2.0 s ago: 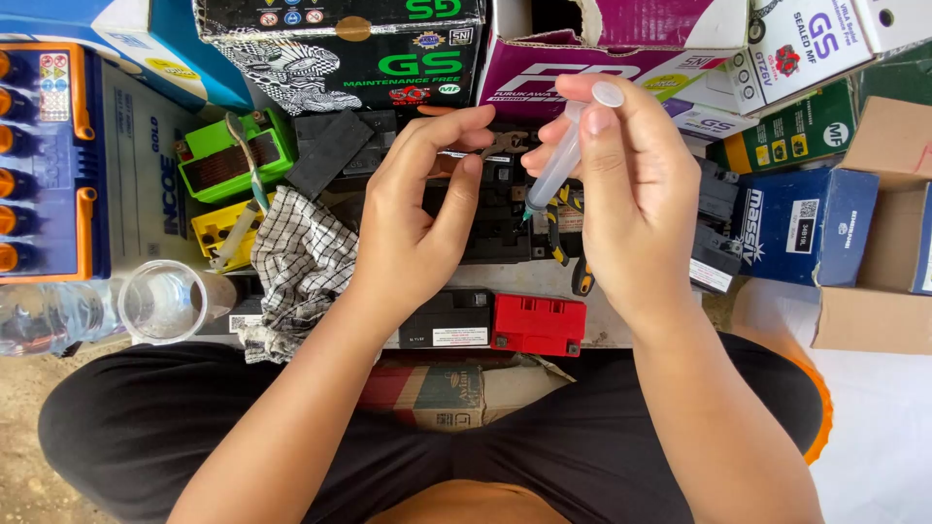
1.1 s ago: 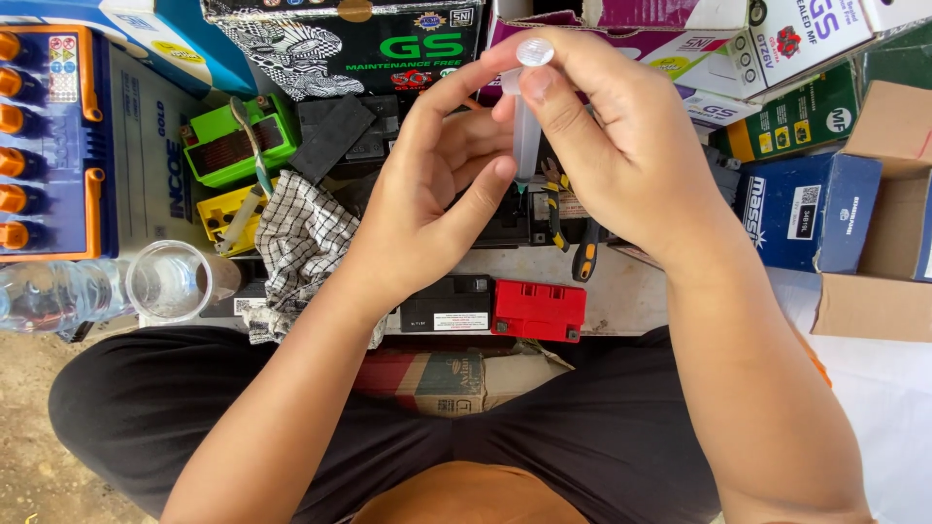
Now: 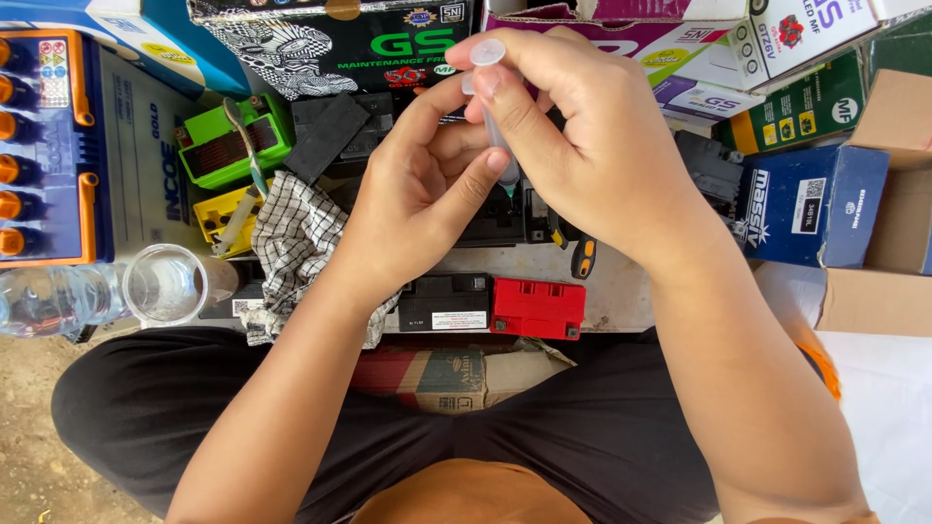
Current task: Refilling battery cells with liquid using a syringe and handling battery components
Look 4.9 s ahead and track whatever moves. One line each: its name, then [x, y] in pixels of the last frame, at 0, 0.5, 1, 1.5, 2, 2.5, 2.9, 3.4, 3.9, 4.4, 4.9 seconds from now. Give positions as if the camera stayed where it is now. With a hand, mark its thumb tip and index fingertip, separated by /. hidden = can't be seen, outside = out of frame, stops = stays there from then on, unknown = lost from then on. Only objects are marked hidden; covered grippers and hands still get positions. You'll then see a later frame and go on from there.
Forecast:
clear plastic syringe with green needle hub: [498, 124] [517, 123] [539, 122] [540, 120] [541, 120] [545, 118] [544, 118] [545, 117] [551, 115] [555, 112] [558, 107]
left hand: [500, 167]/[487, 81] [518, 167]/[519, 102] [534, 170]/[545, 128] [536, 170]/[545, 131] [536, 169]/[544, 132] [537, 171]/[547, 135] [536, 172]/[546, 136] [536, 172]/[546, 137] [536, 174]/[548, 137] [540, 172]/[551, 136] [540, 164]/[554, 123]
right hand: [487, 80]/[458, 53] [517, 82]/[498, 55] [546, 75]/[534, 55] [547, 74]/[539, 48] [550, 66]/[544, 43] [554, 63]/[550, 37] [557, 56]/[549, 35] [559, 53]/[552, 32] [566, 55]/[560, 31] [573, 45]/[567, 19] [581, 32]/[579, 6]

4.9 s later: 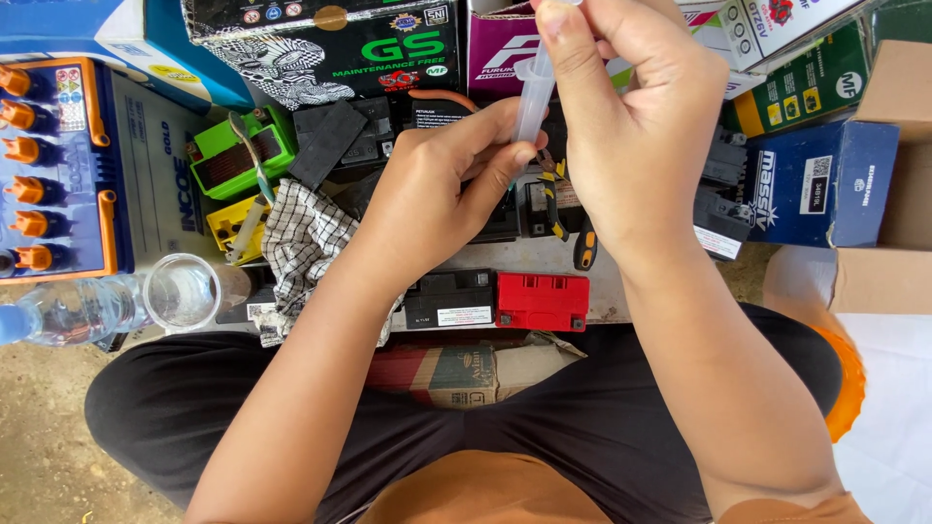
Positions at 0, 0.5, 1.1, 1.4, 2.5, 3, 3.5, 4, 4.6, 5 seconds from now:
clear plastic syringe with green needle hub: [536, 93] [535, 97] [536, 94] [560, 82] [846, 418] [875, 448] [864, 438] [861, 439] [845, 432] [846, 431]
left hand: [524, 153]/[536, 110] [524, 162]/[536, 127] [527, 162]/[538, 124] [540, 151]/[558, 103] [815, 408]/[873, 396] [845, 439]/[884, 429] [859, 440]/[883, 431] [856, 440]/[890, 438] [832, 426]/[875, 432] [835, 426]/[871, 430]
right hand: [548, 14]/outside [550, 14]/outside [551, 13]/outside outside [799, 455]/[855, 413] [866, 469]/[891, 429] [837, 435]/[874, 419] [840, 440]/[858, 418] [827, 433]/[837, 414] [833, 431]/[839, 413]

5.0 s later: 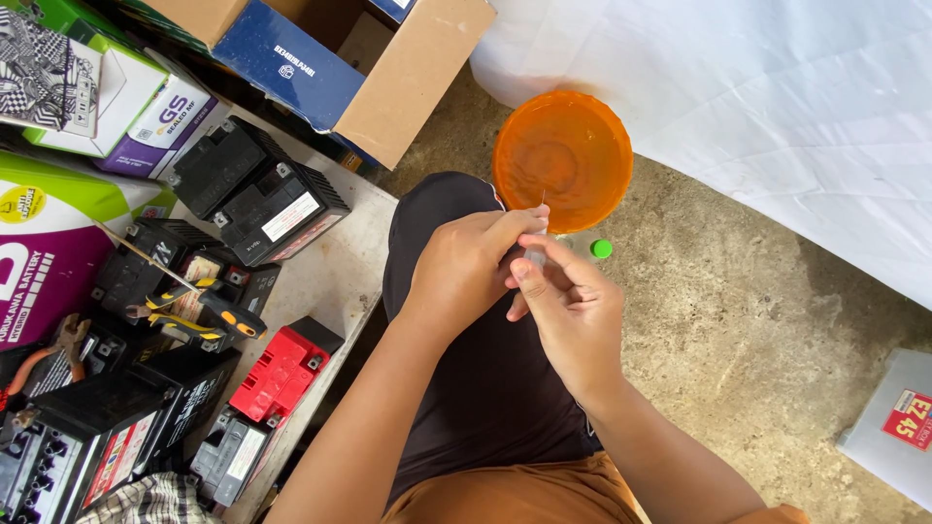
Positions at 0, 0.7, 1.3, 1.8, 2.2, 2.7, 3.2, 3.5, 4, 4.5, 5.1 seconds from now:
clear plastic syringe with green needle hub: [534, 247] [340, 337] outside outside outside outside outside outside outside outside outside
left hand: [529, 249]/[543, 228] [378, 328]/[353, 305] outside outside outside outside outside outside outside outside outside
right hand: [519, 265]/[521, 236] [311, 383]/[275, 353] outside outside outside outside outside outside outside outside outside

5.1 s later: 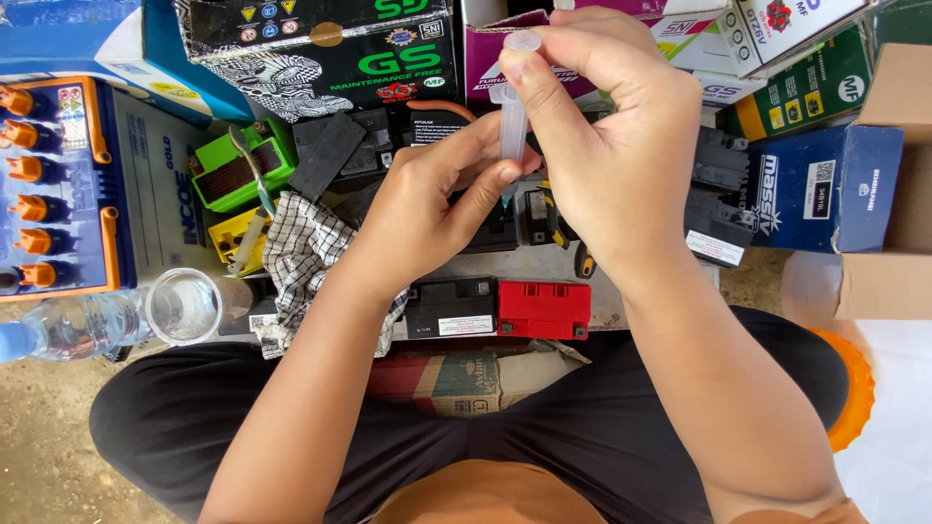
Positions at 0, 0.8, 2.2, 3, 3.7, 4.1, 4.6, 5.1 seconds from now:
clear plastic syringe with green needle hub: [513, 119] [518, 122] [543, 123] [540, 120] stops
left hand: [516, 172]/[526, 121] [517, 176]/[531, 126] [528, 179]/[549, 130] stops
right hand: [512, 65]/[520, 46] [520, 64]/[528, 44] [563, 55]/[577, 35] [560, 42]/[570, 31] [561, 35]/[573, 20] [561, 32]/[565, 13] [562, 25]/[567, 3] [565, 18]/outside

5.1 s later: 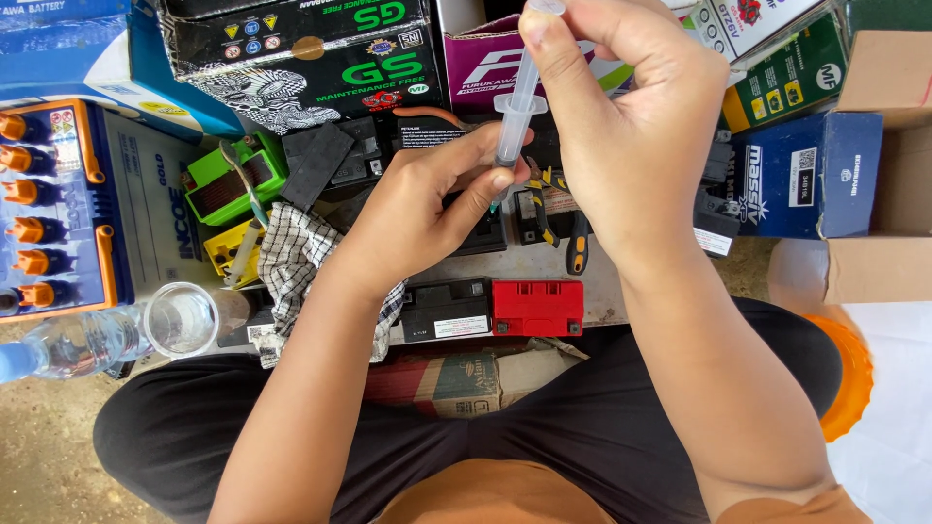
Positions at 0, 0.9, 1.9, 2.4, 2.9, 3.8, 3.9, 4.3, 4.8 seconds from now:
clear plastic syringe with green needle hub: [517, 115] [522, 114] [519, 116] [528, 121] [807, 360] [878, 406] [880, 401] [860, 393] [846, 383]
left hand: [509, 179]/[522, 132] [514, 179]/[528, 131] [509, 181]/[523, 134] [525, 181]/[553, 142] [771, 449]/[798, 380] [849, 411]/[882, 424] [841, 408]/[879, 423] [831, 389]/[881, 398] [809, 392]/[878, 384]
right hand: [531, 20]/outside [545, 14]/outside outside [527, 167]/[556, 87] [781, 337]/[832, 360] [783, 412]/[854, 390] [791, 407]/[845, 386] [784, 385]/[825, 375] [812, 378]/[841, 372]

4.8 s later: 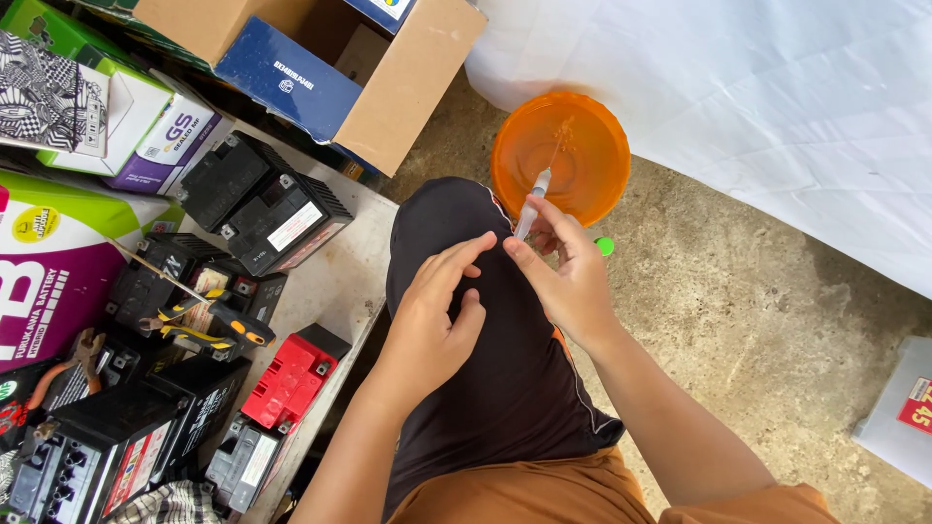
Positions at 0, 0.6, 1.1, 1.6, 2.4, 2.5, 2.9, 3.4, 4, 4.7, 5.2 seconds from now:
clear plastic syringe with green needle hub: [532, 207] [526, 208] [524, 211] [530, 211] [530, 216] [529, 213] [505, 222] [142, 451] outside outside outside
left hand: [468, 296]/[492, 233] [470, 295]/[490, 236] [475, 293]/[492, 235] [482, 289]/[497, 233] [482, 294]/[497, 238] [482, 295]/[495, 240] [450, 332]/[454, 274] outside outside outside outside
right hand: [500, 244]/[526, 198] [498, 244]/[519, 202] [497, 242]/[515, 206] [502, 243]/[518, 209] [509, 238]/[519, 215] [508, 235]/[518, 214] [476, 259]/[496, 222] [134, 441]/[94, 394] outside outside outside

